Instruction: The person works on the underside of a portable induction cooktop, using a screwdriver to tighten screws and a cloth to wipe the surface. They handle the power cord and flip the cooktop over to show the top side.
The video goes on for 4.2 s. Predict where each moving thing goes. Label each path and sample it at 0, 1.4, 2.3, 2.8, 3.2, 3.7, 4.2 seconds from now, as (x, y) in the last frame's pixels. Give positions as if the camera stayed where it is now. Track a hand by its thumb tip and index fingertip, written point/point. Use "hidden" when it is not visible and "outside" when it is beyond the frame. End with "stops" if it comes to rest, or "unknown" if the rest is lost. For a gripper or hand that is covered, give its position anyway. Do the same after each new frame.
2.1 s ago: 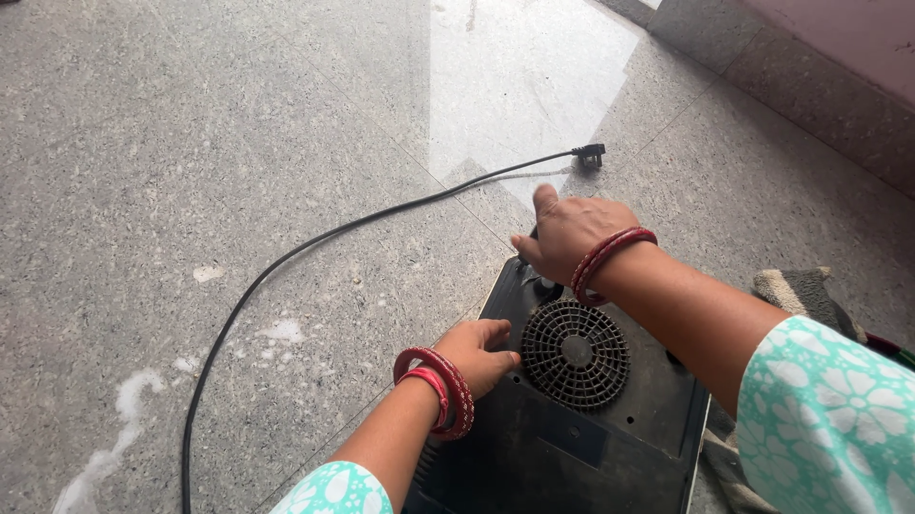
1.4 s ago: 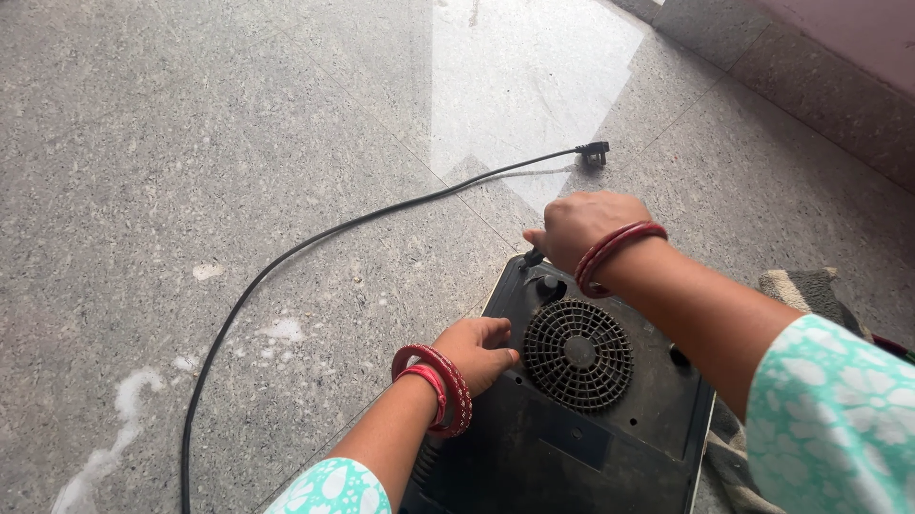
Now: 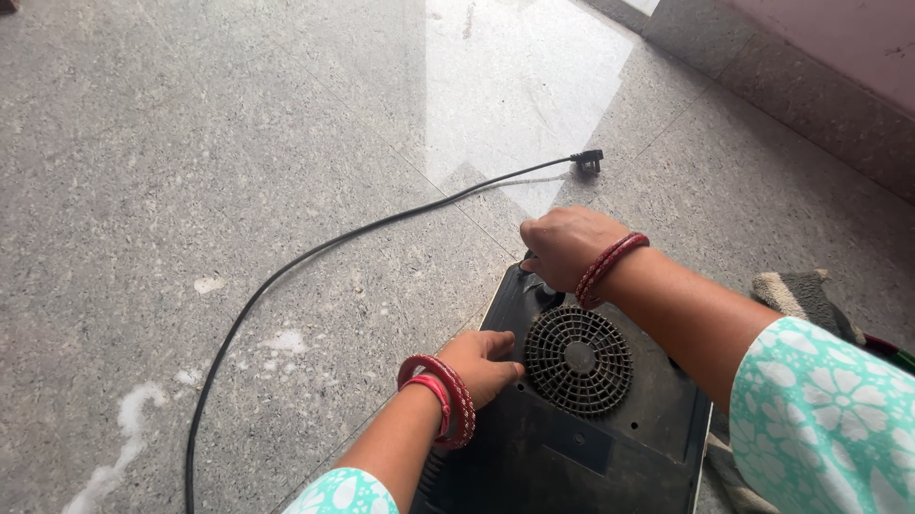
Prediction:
black induction cooktop: (565, 441) (565, 441) (572, 446) (580, 463) (573, 348) (391, 303) (449, 404)
black-handled screwdriver: (530, 256) hidden (747, 403) (732, 471) (777, 318) (699, 297) (617, 452)
left hand: (518, 369)/(507, 334) (521, 371)/(507, 330) (504, 370)/(463, 338) (516, 396)/(476, 396) (452, 270)/(417, 280) (220, 154)/(200, 207) (385, 326)/(359, 323)
right hand: (525, 266)/(545, 253) (522, 261)/(541, 256) (734, 425)/(725, 413) (682, 471)/(712, 475) (713, 327)/(742, 327) (616, 223)/(652, 205) (576, 413)/(585, 403)

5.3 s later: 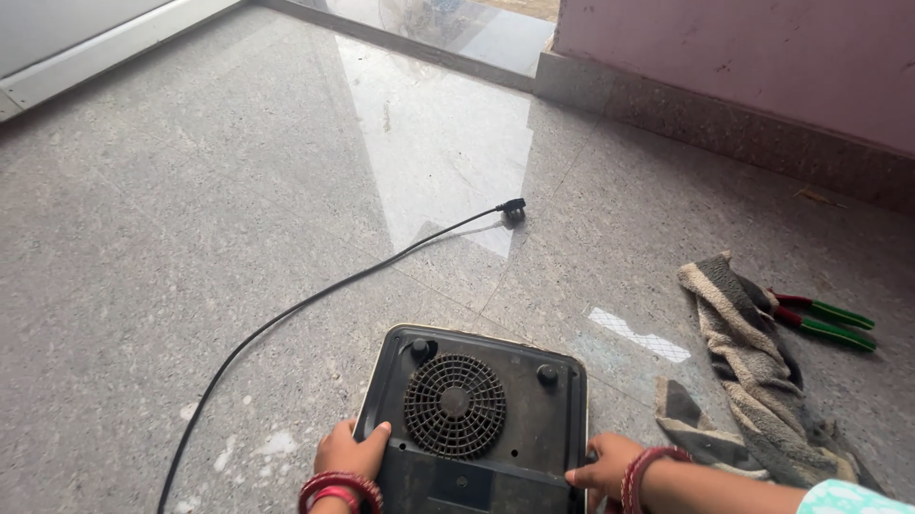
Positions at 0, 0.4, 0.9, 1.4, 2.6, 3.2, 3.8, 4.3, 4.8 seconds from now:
black induction cooktop: (463, 483) (635, 501) stops
black-handled screwdriver: (592, 457) (569, 371) (521, 384) (524, 344) (815, 317) outside outside outside (910, 368)
grey and beige striped cloth: (751, 378) (751, 378) (757, 395) (834, 301) outside outside outside outside outside
left hand: (388, 423)/(352, 422) (541, 401)/(520, 358) (527, 410)/(533, 407) (561, 339)/(551, 369) (894, 382)/(845, 327) outside outside outside/(914, 371) outside
right hand: (568, 473)/(584, 467) (559, 326)/(548, 344) (764, 398)/(810, 370) outside outside outside outside unknown

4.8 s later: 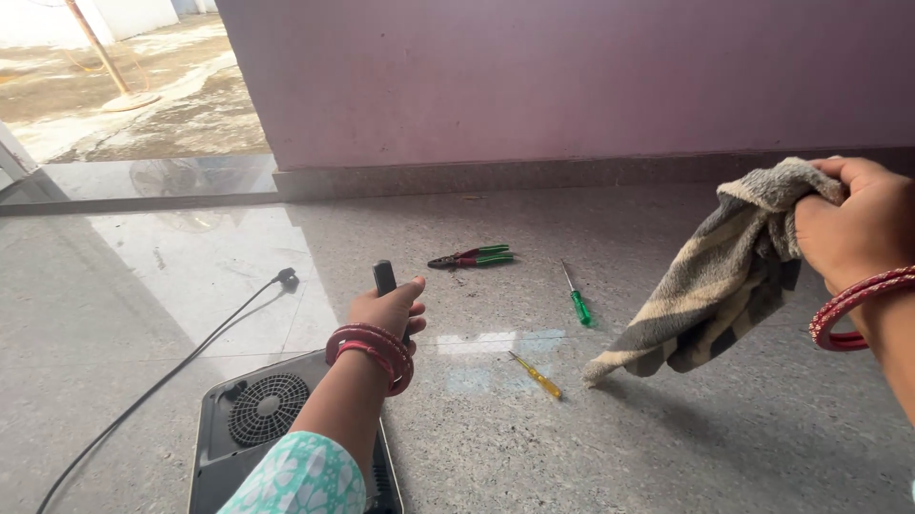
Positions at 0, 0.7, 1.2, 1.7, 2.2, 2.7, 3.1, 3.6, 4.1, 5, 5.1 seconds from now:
black-handled screwdriver: (389, 291) (395, 315) (388, 306) (388, 322) (411, 295) (442, 280) (438, 297) (379, 307) (282, 383) (293, 451) (294, 448)
grey and beige striped cloth: (715, 278) (622, 364) (622, 364) (622, 364) hidden hidden hidden hidden hidden hidden hidden
red and green pliers: (470, 258) (470, 258) (470, 258) (470, 258) (470, 258) (498, 266) (488, 306) stops
small screw: hidden hidden hidden hidden hidden (519, 243) (519, 243) hidden hidden (340, 363) (340, 364)
left hand: (420, 280)/(415, 295) (414, 316)/(411, 312) (393, 284)/(397, 290) (399, 305)/(400, 296) (416, 283)/(419, 285) (445, 269)/(447, 272) (440, 285)/(440, 289) (380, 294)/(381, 298) (283, 365)/(282, 367) (293, 431)/(292, 432) (294, 430)/(294, 431)
right hand: (805, 191)/(803, 169) (724, 248)/(717, 237) (522, 243)/(523, 237) (452, 223)/(451, 213) (537, 265)/(527, 258) (529, 275)/(526, 276) (521, 260)/(522, 261) (516, 267)/(512, 270) (437, 286)/(433, 287) (350, 365)/(344, 368) (351, 368)/(345, 370)

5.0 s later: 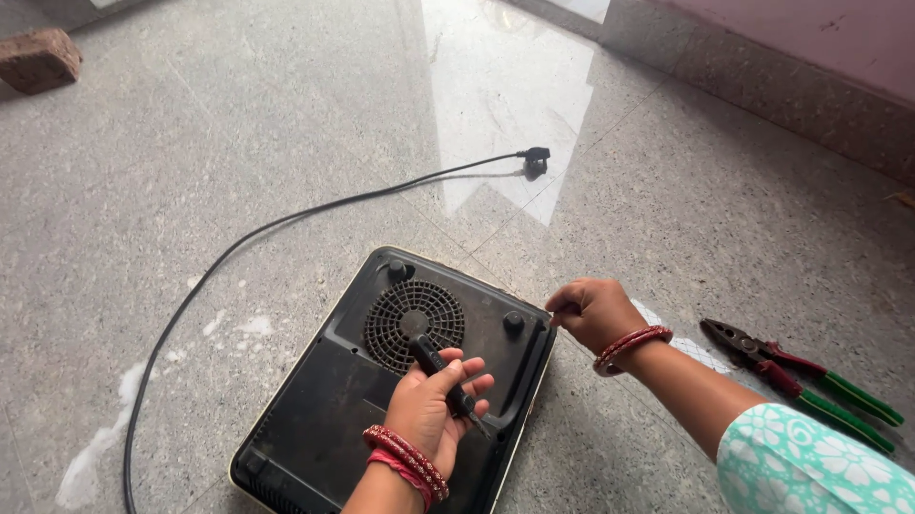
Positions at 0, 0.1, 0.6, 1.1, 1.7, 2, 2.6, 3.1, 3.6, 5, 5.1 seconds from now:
black-handled screwdriver: (445, 380) (447, 377) (441, 370) (446, 368) (449, 370) (448, 370) (452, 369) (454, 368) (539, 329) (561, 305) (561, 305)
left hand: (457, 361)/(456, 354) (458, 360)/(458, 354) (456, 355)/(455, 348) (459, 353)/(459, 348) (461, 355)/(460, 347) (461, 354)/(461, 348) (464, 353)/(466, 346) (465, 354)/(465, 345) (529, 369)/(496, 306) (497, 420)/(482, 379) (496, 420)/(481, 379)
right hand: (559, 313)/(550, 310) (557, 318)/(549, 313) (551, 329)/(546, 320) (549, 329)/(545, 322) (549, 325)/(545, 325) (550, 324)/(545, 319) (547, 327)/(551, 326) (545, 308)/(550, 305) (544, 320)/(543, 304) (563, 311)/(558, 292) (563, 312)/(558, 292)

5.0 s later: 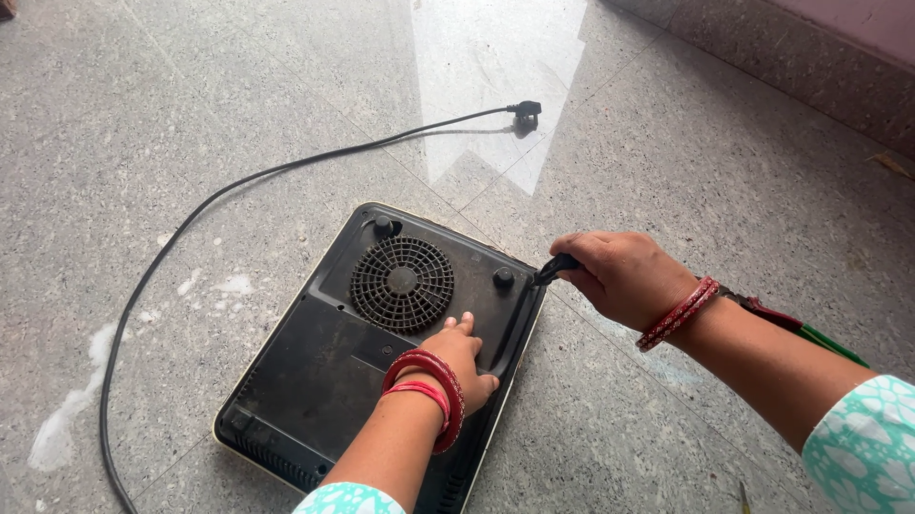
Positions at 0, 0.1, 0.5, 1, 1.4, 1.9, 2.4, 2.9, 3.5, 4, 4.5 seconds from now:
black-handled screwdriver: (558, 266) (557, 266) (557, 267) (555, 256) (553, 259) (551, 263) (550, 256) (541, 255) (550, 257) (547, 256) (555, 264)
right hand: (560, 272)/(555, 253) (560, 273)/(554, 252) (557, 275)/(558, 259) (525, 261)/(578, 270) (516, 236)/(567, 251) (535, 245)/(583, 262) (533, 259)/(571, 253) (526, 250)/(561, 251) (539, 248)/(571, 235) (536, 252)/(569, 242) (547, 244)/(589, 261)

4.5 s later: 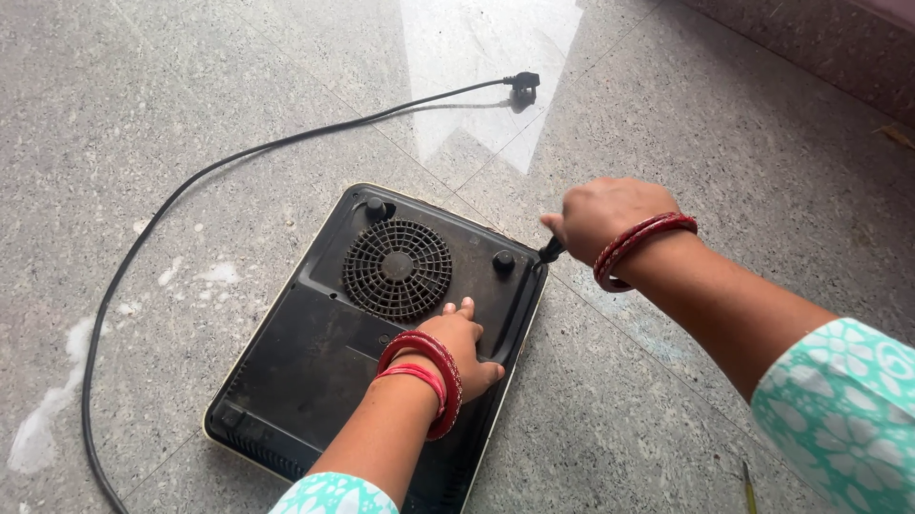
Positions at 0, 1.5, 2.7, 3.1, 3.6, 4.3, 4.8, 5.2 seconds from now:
black-handled screwdriver: (553, 247) (554, 242) (547, 252) hidden hidden (656, 298) (665, 382) (665, 382)
left hand: (493, 374)/(472, 334) (496, 375)/(475, 334) (494, 374)/(472, 337) (474, 362)/(480, 339) (474, 360)/(479, 331) (511, 353)/(503, 316) (558, 346)/(556, 309) (514, 308)/(517, 280)
right hand: (545, 226)/(589, 243) (543, 249)/(582, 225) (541, 266)/(563, 250) (526, 261)/(555, 252) (523, 247)/(547, 244) (663, 311)/(662, 298) (723, 443)/(750, 443) (743, 498)/(756, 496)

